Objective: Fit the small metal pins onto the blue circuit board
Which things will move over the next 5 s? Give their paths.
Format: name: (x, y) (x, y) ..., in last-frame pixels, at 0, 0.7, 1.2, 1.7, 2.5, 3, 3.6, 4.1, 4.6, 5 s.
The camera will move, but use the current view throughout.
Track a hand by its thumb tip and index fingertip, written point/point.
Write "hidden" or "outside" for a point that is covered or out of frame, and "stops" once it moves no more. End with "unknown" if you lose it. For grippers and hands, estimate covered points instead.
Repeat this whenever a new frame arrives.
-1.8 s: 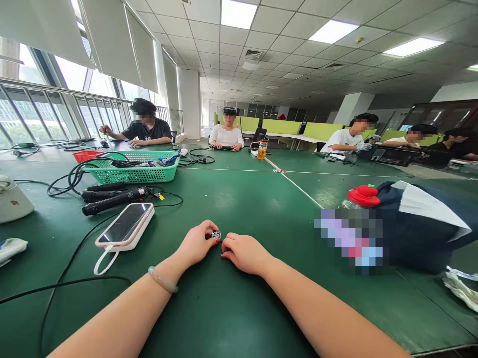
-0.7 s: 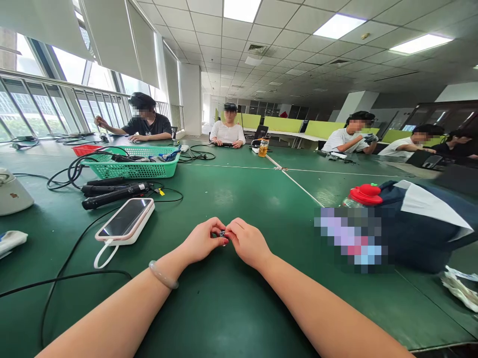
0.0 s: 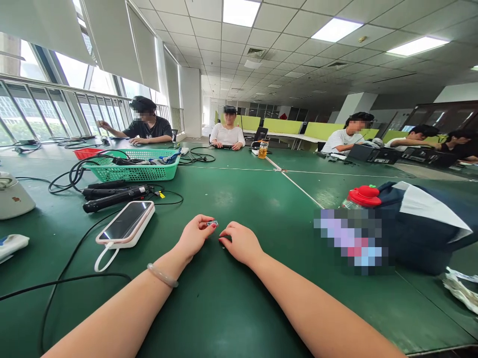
small blue circuit board: (212, 224) (217, 228) (219, 231) (219, 229) (218, 230) (218, 231) (219, 232) (221, 235) stops
small metal pin: (223, 248) (223, 248) (223, 248) (223, 248) (227, 243) (230, 240) (229, 238) (227, 240) hidden hidden
left hand: (219, 224)/(214, 221) (223, 235)/(216, 229) (226, 236)/(218, 231) (225, 232)/(219, 229) (225, 234)/(218, 230) (226, 236)/(220, 231) (226, 237)/(219, 231) (228, 240)/(220, 233) (227, 244)/(221, 235) (226, 245)/(221, 236)
right hand: (222, 238)/(220, 238) (225, 229)/(225, 233) (227, 228)/(227, 231) (229, 232)/(224, 227) (227, 244)/(229, 242) (232, 237)/(232, 241) (233, 236)/(232, 240) (234, 237)/(233, 241) (234, 230)/(232, 236) (229, 234)/(226, 238)

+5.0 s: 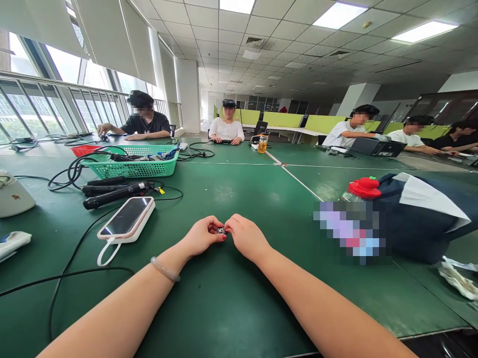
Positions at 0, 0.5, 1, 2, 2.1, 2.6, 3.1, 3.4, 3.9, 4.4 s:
small blue circuit board: (221, 231) (220, 226) (206, 218) hidden hidden hidden hidden hidden hidden hidden
left hand: (227, 238)/(221, 229) (226, 230)/(222, 224) (210, 222)/(213, 217) (179, 211)/(181, 209) (185, 210)/(188, 209) (230, 224)/(234, 220) (224, 216)/(227, 217) (223, 219)/(226, 218) (225, 228)/(229, 217) (229, 232)/(233, 220)
right hand: (229, 228)/(226, 232) (226, 229)/(225, 227) (223, 232)/(225, 233) (228, 236)/(224, 237) (227, 235)/(224, 236) (223, 239)/(224, 233) (228, 236)/(227, 238) (231, 234)/(228, 233) (231, 226)/(229, 227) (231, 224)/(235, 232)

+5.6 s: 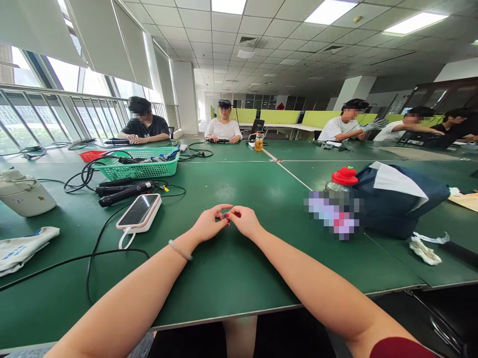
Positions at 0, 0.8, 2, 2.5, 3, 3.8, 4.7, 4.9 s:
small blue circuit board: (225, 215) (211, 212) (215, 216) (220, 217) stops
left hand: (227, 222)/(233, 209) (213, 218)/(217, 210) (218, 219)/(219, 215) (224, 222)/(225, 216) stops
right hand: (228, 214)/(229, 220) (228, 230)/(224, 221) (224, 229)/(226, 230) (231, 219)/(230, 222) (229, 221)/(230, 224) (228, 226)/(229, 227) (233, 219)/(232, 222) (236, 218)/(234, 221)

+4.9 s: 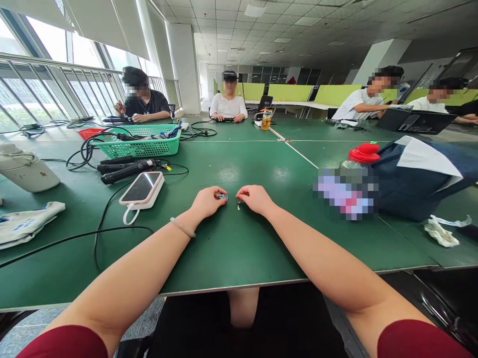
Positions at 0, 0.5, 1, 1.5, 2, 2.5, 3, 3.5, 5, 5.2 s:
small blue circuit board: (223, 196) (225, 197) (227, 198) (227, 198) (229, 199) (228, 198) (228, 197) (230, 198) (228, 188) (229, 188)
left hand: (226, 201)/(226, 195) (227, 201)/(229, 195) (229, 203)/(230, 196) (230, 204)/(231, 197) (230, 205)/(231, 199) (233, 204)/(232, 198) (232, 203)/(231, 197) (232, 204)/(232, 198) (234, 191)/(232, 189) (235, 192)/(232, 190)
right hand: (240, 197)/(238, 200) (240, 200)/(241, 203) (238, 196)/(235, 200) (235, 197)/(233, 200) (238, 207)/(238, 208) (232, 197)/(231, 199) (243, 201)/(243, 200) (242, 201)/(240, 202) (235, 190)/(232, 192) (235, 190)/(231, 191)

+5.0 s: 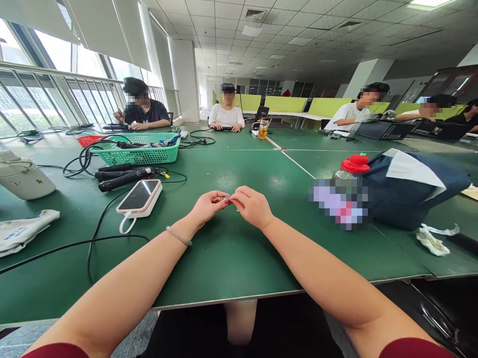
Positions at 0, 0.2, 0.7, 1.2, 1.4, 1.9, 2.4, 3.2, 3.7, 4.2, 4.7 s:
left hand: (232, 201)/(230, 199) (233, 202)/(230, 200) (232, 209)/(229, 204) (232, 212)/(230, 206) (232, 212)/(230, 206) (231, 211)/(228, 205) (231, 212)/(229, 205) (231, 213)/(230, 206) (232, 209)/(230, 202) (232, 208)/(230, 202) (234, 205)/(230, 200)
right hand: (233, 200)/(230, 201) (234, 200)/(229, 200) (242, 213)/(242, 213) (240, 208)/(240, 211) (240, 208)/(240, 211) (238, 205)/(239, 208) (235, 203)/(235, 206) (241, 206)/(241, 209) (233, 204)/(232, 205) (234, 203)/(230, 202) (233, 200)/(229, 201)

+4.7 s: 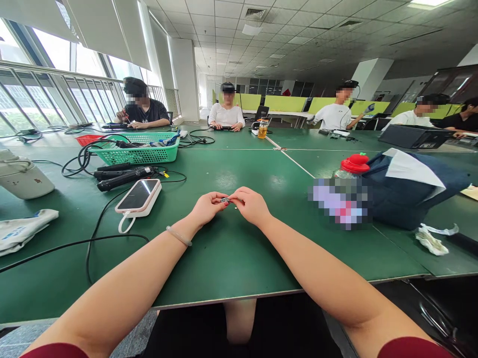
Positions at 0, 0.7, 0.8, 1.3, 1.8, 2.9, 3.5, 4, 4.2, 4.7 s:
left hand: (233, 203)/(229, 199) (231, 200)/(229, 197) (231, 200)/(229, 197) (231, 201)/(229, 196) (231, 200)/(230, 196) (232, 210)/(230, 204) (230, 205)/(229, 200) (230, 202)/(233, 199) (225, 205)/(228, 202) (180, 196)/(181, 195)
right hand: (232, 199)/(228, 200) (233, 197)/(228, 198) (233, 197)/(228, 198) (232, 198)/(231, 198) (232, 198)/(228, 197) (233, 201)/(230, 205) (230, 204)/(231, 202) (224, 208)/(229, 209) (221, 211)/(226, 212) (232, 200)/(236, 208)

